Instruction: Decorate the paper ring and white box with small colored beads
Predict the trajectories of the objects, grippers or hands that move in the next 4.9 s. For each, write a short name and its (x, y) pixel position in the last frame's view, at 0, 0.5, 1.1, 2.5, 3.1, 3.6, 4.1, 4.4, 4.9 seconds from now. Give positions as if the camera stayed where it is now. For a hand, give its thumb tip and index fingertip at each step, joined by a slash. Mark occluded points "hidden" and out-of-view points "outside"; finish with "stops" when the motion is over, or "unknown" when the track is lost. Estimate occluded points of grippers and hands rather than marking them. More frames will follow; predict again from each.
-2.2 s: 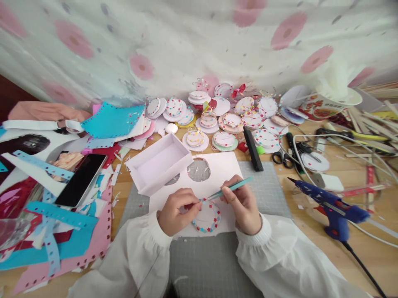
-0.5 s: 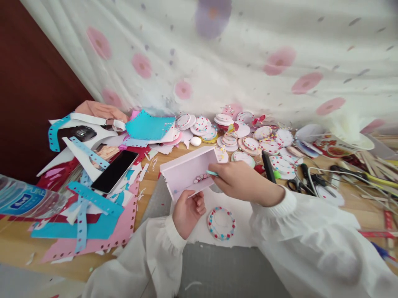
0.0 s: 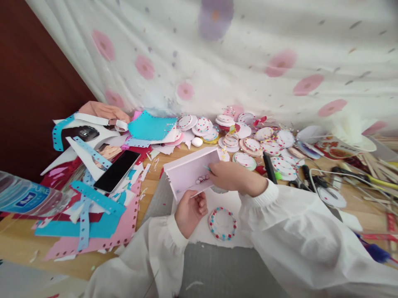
teal tweezers: (210, 171) (205, 169) (223, 163) (225, 177) (261, 202) (253, 205) stops
left hand: (199, 192)/(204, 198) (200, 193)/(204, 198) (200, 192)/(203, 197) (198, 190)/(203, 196) (221, 192)/(222, 195) (226, 198)/(226, 198) stops
right hand: (210, 172)/(210, 176) (210, 174)/(210, 179) (213, 164)/(213, 169) (221, 177)/(236, 177) (256, 199)/(274, 205) (248, 201)/(265, 207) stops

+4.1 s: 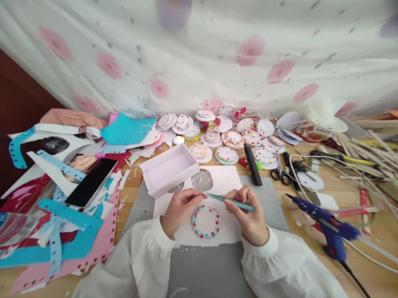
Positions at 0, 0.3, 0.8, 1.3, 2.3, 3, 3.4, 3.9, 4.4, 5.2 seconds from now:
teal tweezers: (230, 202) (228, 202) (230, 203) (236, 205) (188, 211) (189, 217) (189, 223) (190, 221) (191, 223) (187, 222)
blue hot glue gun: (328, 224) (328, 224) (328, 224) (328, 224) (328, 224) (365, 240) (243, 189) (241, 192) (241, 192) (256, 188)
left hand: (203, 197)/(206, 198) (204, 198)/(206, 198) (204, 198)/(207, 199) (204, 197)/(208, 203) (190, 191)/(192, 202) (193, 196)/(194, 211) (195, 203)/(195, 217) (199, 205)/(194, 220) (199, 206)/(195, 221) (199, 202)/(193, 219)
right hand: (227, 199)/(242, 203) (226, 200)/(241, 203) (226, 201)/(243, 205) (231, 206)/(248, 217) unknown

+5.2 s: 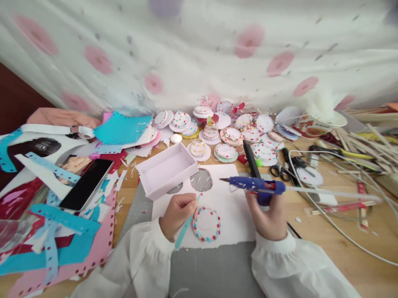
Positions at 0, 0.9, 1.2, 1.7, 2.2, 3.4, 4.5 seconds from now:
teal tweezers: (187, 223) (188, 222) (188, 219) (213, 210) (235, 194) (231, 195) (234, 200)
blue hot glue gun: (257, 187) (325, 217) stops
left hand: (199, 203)/(193, 220) (197, 200)/(195, 216) (192, 195)/(195, 211) (192, 192)/(196, 210) (203, 220)/(198, 228) (205, 207)/(200, 218) (204, 208)/(200, 218)
right hand: (250, 193)/(260, 186) (342, 264)/(362, 269) (226, 234)/(218, 227) (209, 200)/(203, 198) (230, 193)/(229, 194) (226, 194)/(227, 196) (226, 202)/(226, 202)

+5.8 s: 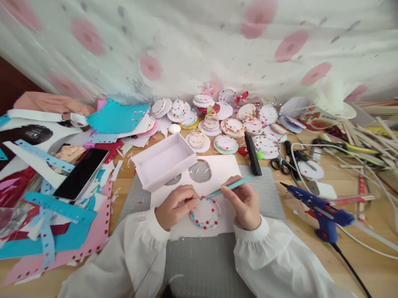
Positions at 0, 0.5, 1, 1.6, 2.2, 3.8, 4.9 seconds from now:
white rectangular box: (164, 161) (164, 161) (164, 161) (164, 161) (164, 161) (164, 161) (172, 165)
teal tweezers: (228, 188) (238, 180) (222, 187) (224, 188) (226, 190) (242, 178) (201, 171)
left hand: (199, 199)/(194, 209) (198, 198)/(192, 208) (199, 201)/(189, 212) (199, 202)/(190, 212) (199, 203)/(190, 212) (189, 245)/(196, 234) (170, 191)/(176, 188)
right hand: (223, 187)/(224, 188) (234, 178)/(235, 180) (219, 186)/(220, 187) (220, 188)/(221, 190) (221, 190)/(221, 190) (238, 175)/(238, 175) (192, 172)/(194, 174)

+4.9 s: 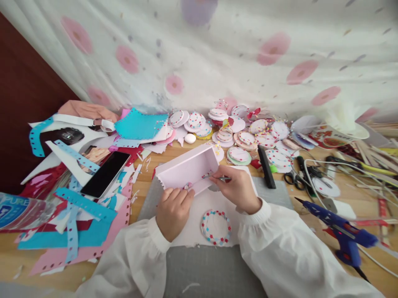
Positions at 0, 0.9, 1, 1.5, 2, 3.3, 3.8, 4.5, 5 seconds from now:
white rectangular box: (188, 171) (185, 162) stops
teal tweezers: (220, 178) (254, 191) (253, 194) (243, 199) (246, 197) (211, 211) (194, 207) (195, 214) (197, 213)
blue hot glue gun: (341, 229) (341, 229) (341, 229) (341, 229) (341, 229) (341, 229) (341, 229) (296, 186) (251, 187)
left hand: (190, 195)/(196, 193) (181, 179)/(186, 173) (181, 176)/(187, 167) (218, 199)/(221, 197) (215, 195)/(219, 198) (203, 186)/(207, 194) (204, 185)/(199, 199) (208, 192)/(203, 205) (211, 193)/(205, 204)
right hand: (211, 179)/(214, 180) (246, 189)/(256, 192) (246, 191)/(256, 195) (235, 198)/(244, 201) (238, 195)/(246, 199) (219, 212)/(209, 212) (337, 259)/(366, 276) (271, 192)/(290, 199) (245, 195)/(252, 193)

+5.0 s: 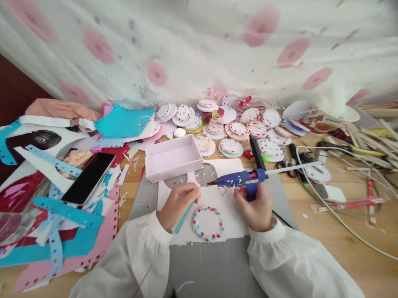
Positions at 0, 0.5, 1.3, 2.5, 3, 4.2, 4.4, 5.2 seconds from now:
teal tweezers: (186, 213) (186, 214) (186, 213) (189, 213) (186, 211) (233, 195) stops
blue hot glue gun: (243, 180) (238, 181) (243, 180) (343, 218) stops
left hand: (200, 190)/(194, 203) (200, 192)/(196, 205) (200, 192)/(195, 204) (196, 188)/(197, 202) (189, 183)/(192, 188) (210, 212)/(204, 218) stops
right hand: (237, 188)/(243, 186) (236, 190)/(241, 186) (235, 189)/(247, 178) (292, 244)/(289, 240) (183, 203)/(184, 207) (226, 195)/(227, 196) stops

